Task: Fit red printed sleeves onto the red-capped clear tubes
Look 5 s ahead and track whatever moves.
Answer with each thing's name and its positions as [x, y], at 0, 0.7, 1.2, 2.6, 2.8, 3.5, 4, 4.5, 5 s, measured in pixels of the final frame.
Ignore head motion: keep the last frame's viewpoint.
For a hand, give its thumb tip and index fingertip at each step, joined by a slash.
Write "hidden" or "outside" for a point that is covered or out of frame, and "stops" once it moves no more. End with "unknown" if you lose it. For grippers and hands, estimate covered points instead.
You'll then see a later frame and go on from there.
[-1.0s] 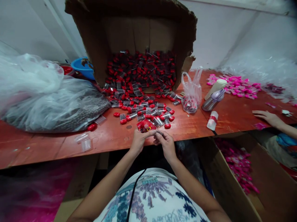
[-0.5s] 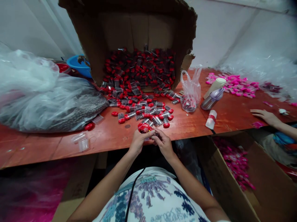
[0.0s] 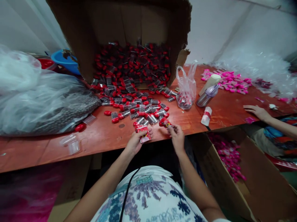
stack of red printed sleeves: [143, 133] [130, 133] [127, 131] [136, 124] [136, 124] [137, 124] [141, 124] [142, 126] [145, 134]
red-capped clear tube: [167, 125] [173, 121] stops
red-capped clear tube: hidden [150, 119] [147, 119] [153, 130] [153, 130] [153, 129] [154, 129] [152, 130] [182, 119]
left hand: [149, 131]/[149, 128] [139, 134]/[136, 131] [132, 127]/[131, 125] [146, 125]/[143, 121] [148, 127]/[145, 123] [149, 128]/[145, 122] [151, 131]/[150, 127] [153, 132]/[151, 129] [149, 133]/[148, 130]
right hand: [170, 127]/[171, 127] [143, 134]/[140, 128] [146, 129]/[142, 126] [153, 134]/[153, 128] [154, 134]/[153, 128] [153, 134]/[153, 127] [155, 131]/[154, 127] [152, 135]/[152, 127] [182, 121]/[185, 118]

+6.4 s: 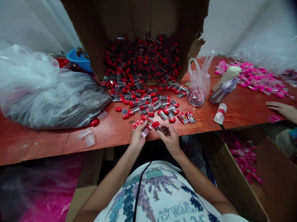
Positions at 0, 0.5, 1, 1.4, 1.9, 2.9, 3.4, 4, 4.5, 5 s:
stack of red printed sleeves: [142, 126] [143, 122] [145, 122] [145, 123] [146, 122] [148, 123] [150, 122] [154, 130] [149, 127] [143, 129]
red-capped clear tube: [160, 128] [162, 126] [162, 128] [163, 130] [161, 128] [161, 127] [163, 127] [181, 117] [191, 117] [191, 117]
left hand: [148, 122]/[146, 120] [153, 123]/[150, 119] [158, 126]/[153, 122] [157, 126]/[152, 122] [159, 129]/[155, 117] [161, 130]/[158, 123] [161, 128]/[158, 124] [159, 128]/[160, 126] [156, 126]/[155, 125] [149, 124]/[146, 123]
right hand: [159, 132]/[161, 126] [160, 131]/[160, 124] [162, 132]/[161, 125] [162, 133]/[161, 126] [164, 132]/[163, 125] [164, 132]/[166, 125] [161, 132]/[163, 123] [181, 121]/[182, 115] [160, 130]/[159, 126] [173, 111]/[166, 106]

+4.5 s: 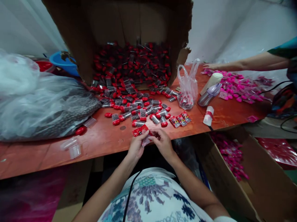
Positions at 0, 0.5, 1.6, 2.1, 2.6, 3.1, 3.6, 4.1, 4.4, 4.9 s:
stack of red printed sleeves: [141, 133] [135, 135] [133, 131] [131, 130] [135, 130] [139, 129] [149, 134] [146, 132] [145, 132] [142, 135]
red-capped clear tube: [163, 121] [162, 118] [150, 132] [150, 134] [149, 133] [152, 133] [179, 119] [184, 118] stops
left hand: [148, 132]/[147, 130] [141, 130]/[138, 129] [143, 130]/[140, 127] [145, 131]/[141, 127] [148, 133]/[144, 128] [151, 133]/[149, 131] [154, 133]/[154, 130] [154, 131]/[152, 130] [153, 133]/[150, 131] [147, 132]/[145, 130]
right hand: [152, 136]/[151, 131] [165, 116]/[159, 111] [153, 134]/[151, 128] [151, 138]/[150, 131] [153, 136]/[152, 131] [153, 138]/[152, 129] [180, 120]/[181, 117] [156, 134]/[156, 126] [154, 133]/[156, 124] [167, 121]/[160, 117]

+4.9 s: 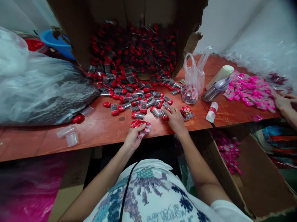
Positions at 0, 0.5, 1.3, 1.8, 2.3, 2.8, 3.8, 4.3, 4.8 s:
stack of red printed sleeves: [141, 128] [140, 127] [140, 124] [144, 122] [146, 122] [149, 121] [161, 118] [151, 115] [146, 116]
red-capped clear tube: [164, 115] [157, 125] [155, 130] [156, 129] [158, 130] [160, 125] [182, 111] stops
red-capped clear tube: hidden hidden hidden hidden hidden [168, 106] [168, 106] [168, 104] [160, 119]
left hand: [147, 125]/[145, 123] [145, 123]/[143, 121] [149, 123]/[145, 121] [156, 128]/[153, 124] [157, 129]/[154, 125] [160, 125]/[158, 121] [169, 119]/[165, 116] [154, 111]/[153, 109] [148, 111]/[148, 110]
right hand: [168, 115]/[161, 110] [160, 129]/[157, 124] [157, 137]/[154, 128] [159, 136]/[156, 129] [160, 135]/[157, 129] [162, 131]/[161, 123] [169, 121]/[169, 114] [171, 107]/[166, 102] [163, 123]/[160, 116]

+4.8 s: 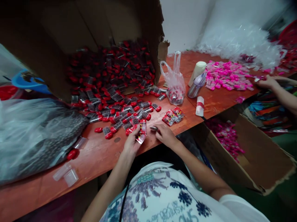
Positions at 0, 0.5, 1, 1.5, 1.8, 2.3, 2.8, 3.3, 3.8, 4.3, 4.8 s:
stack of red printed sleeves: [139, 132] [144, 130] [142, 128] [140, 126] [143, 126] [144, 125] [148, 127] [149, 133] [139, 131] [136, 133] [137, 133]
red-capped clear tube: [154, 129] [159, 127] [156, 129] [153, 129] [154, 128] [156, 130] [156, 130] [172, 115] stops
red-capped clear tube: [156, 107] [156, 107] [156, 107] [156, 107] [156, 107] [156, 107] [156, 107] [156, 107] [156, 107] [153, 109] [151, 121]
left hand: [140, 127]/[139, 125] [146, 126]/[145, 124] [149, 125]/[144, 121] [152, 129]/[148, 125] [153, 129]/[150, 125] [154, 131]/[151, 127] [158, 133]/[155, 129] [152, 131]/[152, 126] [145, 129]/[142, 126] [138, 129]/[136, 128] [137, 127]/[136, 127]
right hand: [157, 133]/[152, 128] [161, 128]/[159, 121] [156, 131]/[157, 125] [154, 133]/[154, 129] [156, 131]/[158, 128] [155, 137]/[156, 125] [156, 135]/[156, 129] [205, 101]/[198, 94] [148, 131]/[143, 124] [156, 110]/[151, 108] [153, 113]/[149, 115]

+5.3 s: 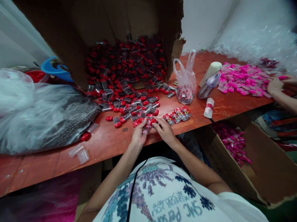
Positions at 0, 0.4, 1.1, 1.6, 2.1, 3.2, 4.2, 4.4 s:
stack of red printed sleeves: [142, 124] [142, 122] [143, 121] [143, 121] [146, 123] [150, 128] [138, 134] [135, 133]
red-capped clear tube: [153, 121] [154, 123] [155, 122] [154, 123] [155, 124] [169, 117] [175, 116] [175, 116]
left hand: [147, 119]/[146, 118] [152, 121]/[148, 117] [153, 124]/[151, 120] [156, 128]/[153, 122] [156, 128]/[153, 124] [155, 126]/[155, 124] [144, 132]/[141, 128] [141, 130]/[138, 128]
right hand: [154, 125]/[151, 117] [154, 126]/[154, 120] [155, 128]/[156, 119] [155, 129]/[157, 121] [155, 132]/[156, 120] [172, 121]/[173, 114] [149, 131]/[144, 124] [150, 122]/[147, 119]

